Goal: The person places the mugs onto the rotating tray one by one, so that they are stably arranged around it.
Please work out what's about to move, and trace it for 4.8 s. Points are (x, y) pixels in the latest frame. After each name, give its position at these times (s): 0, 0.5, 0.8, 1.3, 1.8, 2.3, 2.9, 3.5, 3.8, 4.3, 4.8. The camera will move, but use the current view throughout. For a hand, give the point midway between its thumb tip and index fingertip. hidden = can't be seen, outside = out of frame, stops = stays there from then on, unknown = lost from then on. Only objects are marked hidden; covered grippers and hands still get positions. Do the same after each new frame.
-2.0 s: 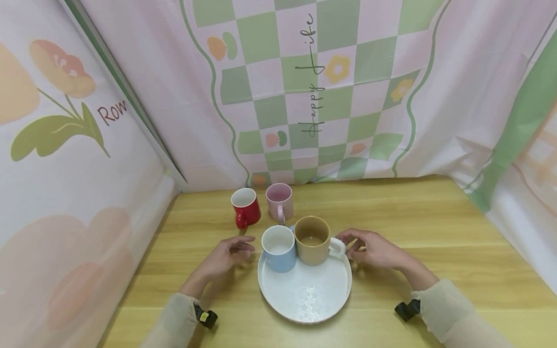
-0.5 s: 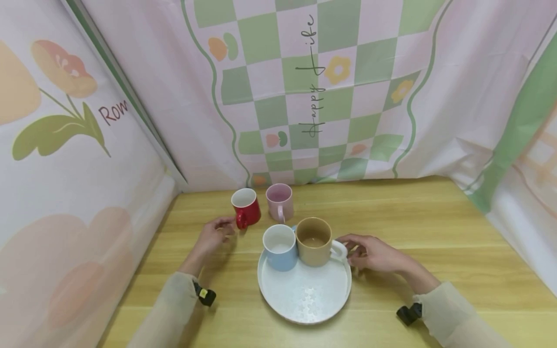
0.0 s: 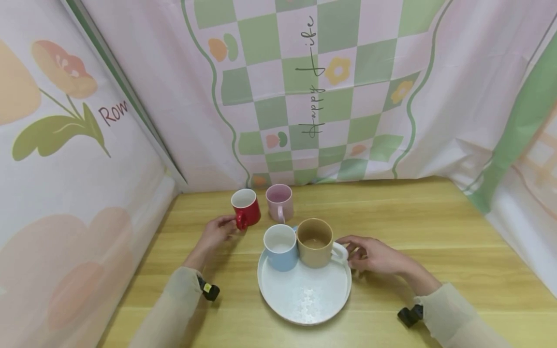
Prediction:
red mug with white interior: (245, 207) (246, 207) (246, 207) (246, 207) (246, 207) (245, 208) (239, 212) (237, 217) (237, 218) (241, 222) (247, 227)
left hand: (248, 219) (251, 217) (252, 217) (254, 216) (254, 217) (252, 218) (245, 224) (241, 231) (241, 234) (243, 241) (248, 248)

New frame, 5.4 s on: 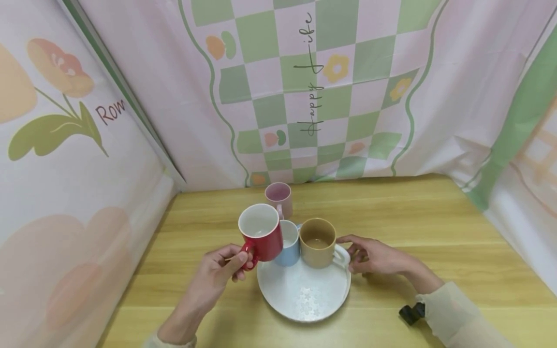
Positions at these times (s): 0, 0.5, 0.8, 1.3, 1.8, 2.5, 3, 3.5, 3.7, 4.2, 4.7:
red mug with white interior: (261, 232) (285, 243) (298, 253) (310, 264) (318, 273) (325, 278) stops
left hand: (262, 256) (286, 270) (297, 282) (308, 292) (317, 302) (325, 306) (326, 309) (328, 308) (328, 307) (326, 305) (314, 287)

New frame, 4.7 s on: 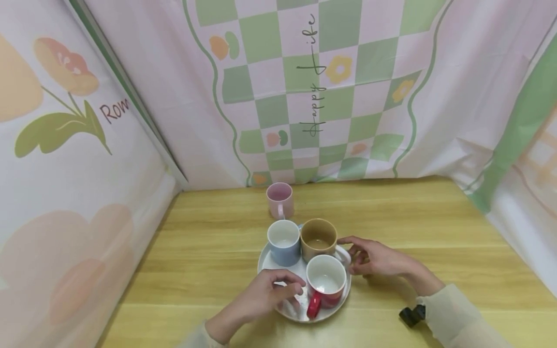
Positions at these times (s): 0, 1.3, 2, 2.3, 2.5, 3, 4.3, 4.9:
left hand: (314, 287) (280, 237) (276, 221) (278, 217) (281, 214) (286, 214) (289, 213) (280, 209)

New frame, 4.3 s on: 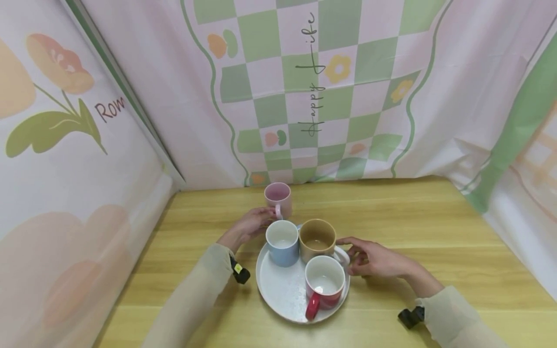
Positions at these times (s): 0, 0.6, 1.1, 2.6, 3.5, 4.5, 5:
pink mug: (278, 200) (274, 200) (273, 200) (270, 201) (258, 205) (250, 211) (244, 215)
left hand: (287, 213) (278, 209) (281, 211) (276, 210) (263, 217) (252, 227) (245, 232)

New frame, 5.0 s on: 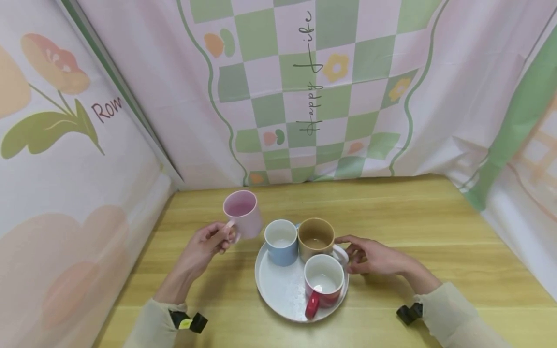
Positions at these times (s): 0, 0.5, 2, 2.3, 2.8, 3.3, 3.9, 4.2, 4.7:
pink mug: (243, 215) (241, 221) (273, 255) (279, 262) (283, 267) (285, 271) stops
left hand: (244, 232) (238, 241) (262, 278) (267, 283) (271, 287) stops

